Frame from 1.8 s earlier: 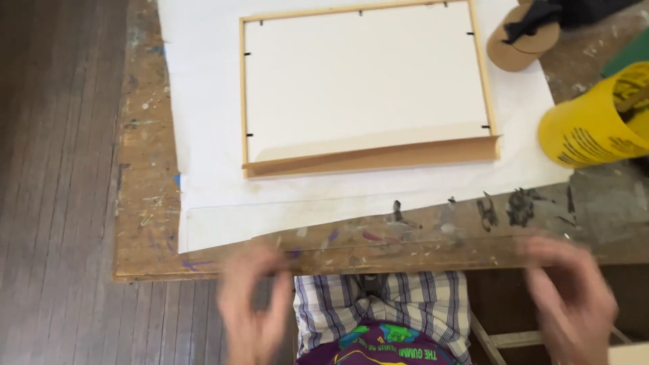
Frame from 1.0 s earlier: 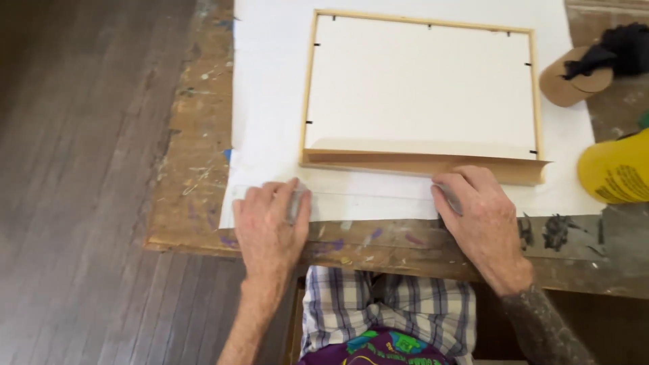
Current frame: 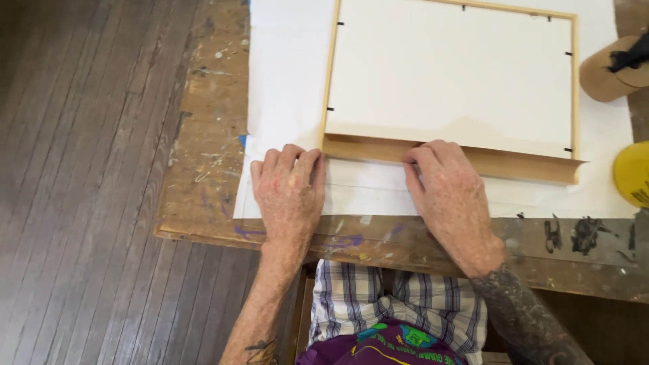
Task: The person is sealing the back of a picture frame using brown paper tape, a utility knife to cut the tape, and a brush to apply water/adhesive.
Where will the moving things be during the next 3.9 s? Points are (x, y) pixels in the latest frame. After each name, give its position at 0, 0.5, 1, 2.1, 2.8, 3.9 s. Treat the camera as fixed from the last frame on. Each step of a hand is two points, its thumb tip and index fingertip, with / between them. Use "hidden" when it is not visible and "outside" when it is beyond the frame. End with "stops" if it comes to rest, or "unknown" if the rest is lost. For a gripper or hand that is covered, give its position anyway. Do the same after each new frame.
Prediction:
left hand: (319, 158)/(318, 154) (319, 156)/(316, 158) (324, 155)/(321, 154) (332, 160)/(329, 154) (333, 156)/(322, 153) (326, 158)/(322, 153)
right hand: (412, 168)/(409, 162) (341, 161)/(336, 153) (336, 155)/(336, 151) (563, 192)/(568, 188) (486, 179)/(489, 171) (435, 178)/(433, 169)

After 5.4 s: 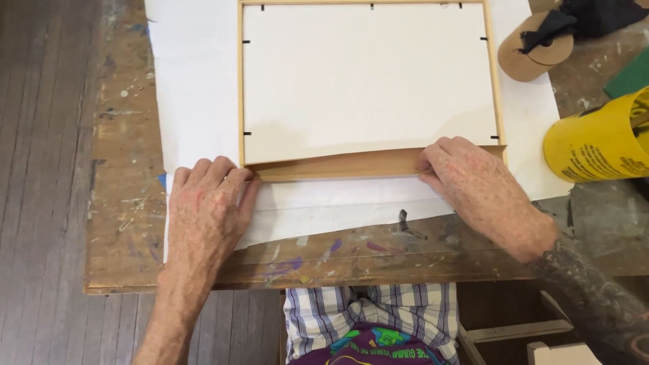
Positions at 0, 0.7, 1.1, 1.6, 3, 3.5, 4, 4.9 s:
black cloth rag: (583, 18) (583, 18) (583, 18) (583, 18) (584, 12) outside (519, 42) (355, 153)
strip of brown paper tape: (375, 163) (373, 162) (371, 163) (373, 163) (367, 162) (367, 162) (367, 162) (360, 172)
left hand: (255, 178)/(243, 182) (251, 176)/(239, 182) (249, 175)/(239, 179) (249, 177)/(243, 181) (251, 192)/(245, 185) (262, 206)/(254, 181) (437, 208)/(415, 120) (357, 230)/(320, 189)
right hand: (422, 177)/(427, 170) (387, 182)/(389, 170) (351, 180)/(359, 173) (301, 183)/(305, 175) (607, 39)/(606, 11) outside unknown

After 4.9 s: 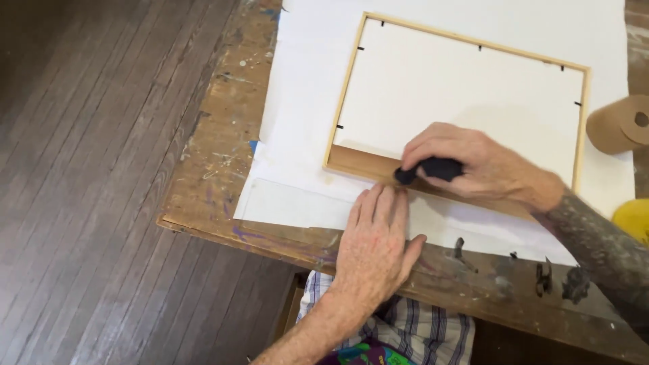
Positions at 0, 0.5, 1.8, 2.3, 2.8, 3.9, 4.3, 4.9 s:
black cloth rag: (434, 169) (357, 157) (599, 220) outside outside (480, 169) (561, 179) outside
strip of brown paper tape: (441, 186) (434, 181) (445, 189) (461, 186) stops
left hand: (424, 238)/(403, 190) (419, 228)/(385, 181) (421, 226)/(394, 188) (456, 237)/(435, 200) (482, 250)/(461, 198) (330, 193)/(335, 145) (338, 202)/(339, 149) (347, 204)/(339, 153)
right hand: (429, 178)/(409, 171) (372, 164)/(354, 164) (572, 218)/(557, 223) (588, 229)/(560, 211) (579, 238)/(555, 219) (359, 174)/(354, 173) (425, 187)/(405, 192) (534, 247)/(525, 223)

